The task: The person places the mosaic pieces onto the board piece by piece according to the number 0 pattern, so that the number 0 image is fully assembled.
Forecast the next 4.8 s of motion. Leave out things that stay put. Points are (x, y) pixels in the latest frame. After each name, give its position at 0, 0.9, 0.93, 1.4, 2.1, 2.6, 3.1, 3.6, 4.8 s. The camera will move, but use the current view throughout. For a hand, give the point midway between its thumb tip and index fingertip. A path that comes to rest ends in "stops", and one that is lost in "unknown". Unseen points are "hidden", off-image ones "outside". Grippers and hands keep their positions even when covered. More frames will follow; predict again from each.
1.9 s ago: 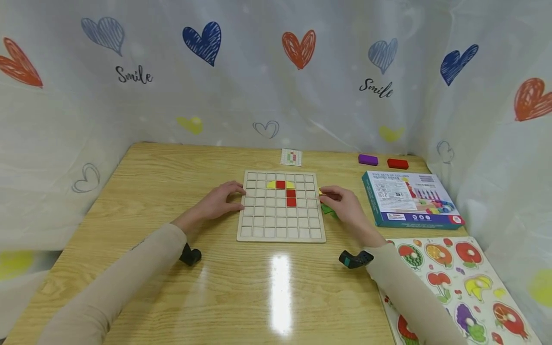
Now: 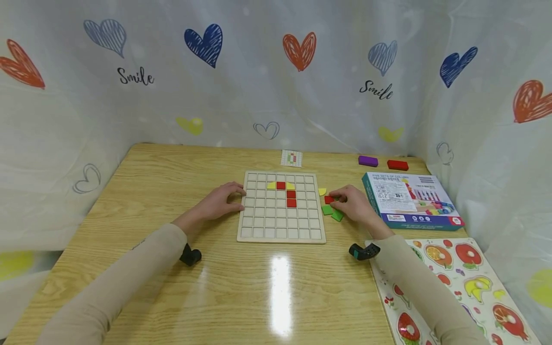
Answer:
red square mosaic piece: (329, 199) (332, 195) (332, 195) (324, 198) (301, 209) (293, 212) stops
right hand: (329, 200) (331, 196) (331, 196) (323, 198) (301, 209) (293, 211) (292, 212) (291, 213) (340, 203)

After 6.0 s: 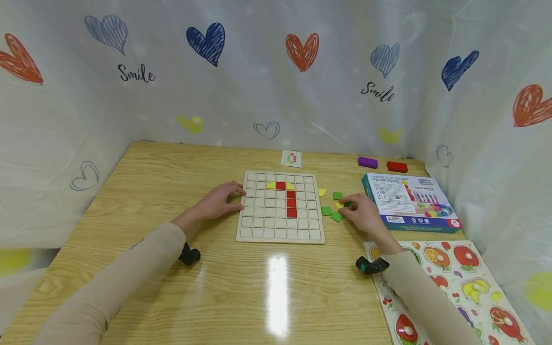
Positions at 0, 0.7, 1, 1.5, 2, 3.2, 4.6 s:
yellow quarter-circle mosaic piece: (339, 205) (339, 208) (339, 208) (325, 209) (296, 222) (290, 223) (291, 222)
right hand: (338, 207) (336, 210) (335, 209) (320, 209) (292, 224) (289, 223) (327, 213)

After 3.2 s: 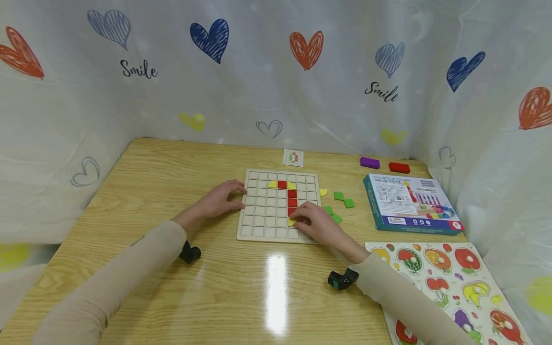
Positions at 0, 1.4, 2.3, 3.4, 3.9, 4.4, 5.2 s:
green square mosaic piece: hidden hidden (335, 220) (336, 219) (327, 213) (296, 217) (282, 222)
right hand: (290, 222) (328, 213) (335, 220) (336, 219) (326, 213) (295, 217) (281, 222)

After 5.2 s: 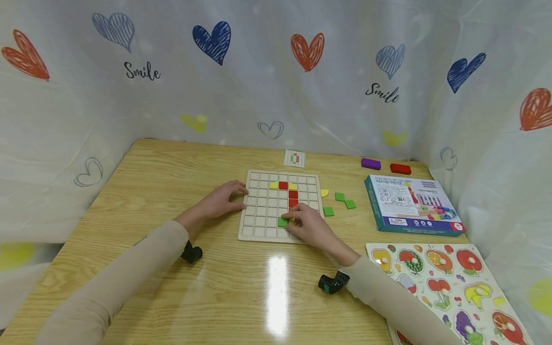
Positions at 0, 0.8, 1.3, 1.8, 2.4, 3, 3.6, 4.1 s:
yellow quarter-circle mosaic piece: (324, 193) (324, 193) (324, 193) (324, 193) (324, 193) (326, 194) (331, 195) (315, 200)
right hand: (282, 223) (288, 218) (330, 202) (326, 191) (332, 195) (323, 193) (329, 195) (311, 202)

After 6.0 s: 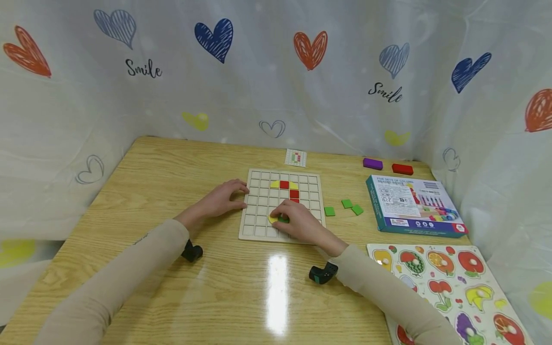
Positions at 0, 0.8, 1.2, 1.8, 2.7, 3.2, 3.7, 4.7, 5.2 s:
green square mosaic piece: (329, 211) (329, 211) (329, 211) (330, 211) (331, 210) (323, 195) (282, 189) (274, 193) (274, 192)
right hand: (269, 222) (323, 202) (336, 207) (326, 211) (329, 210) (321, 195) (281, 189) (272, 192) (282, 191)

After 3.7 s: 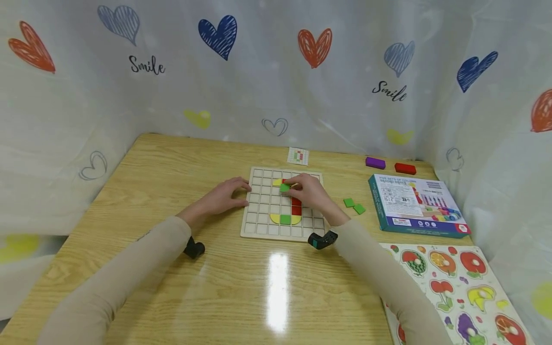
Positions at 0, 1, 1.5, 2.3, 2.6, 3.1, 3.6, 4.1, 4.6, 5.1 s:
green square mosaic piece: (359, 208) (359, 208) (359, 208) (361, 207) (360, 208) (353, 210) (352, 210) (352, 210) (340, 205) (310, 200)
right hand: (283, 188) (274, 191) (285, 189) (357, 203) (355, 206) (351, 208) (351, 211) (351, 210) (339, 205) (310, 200)

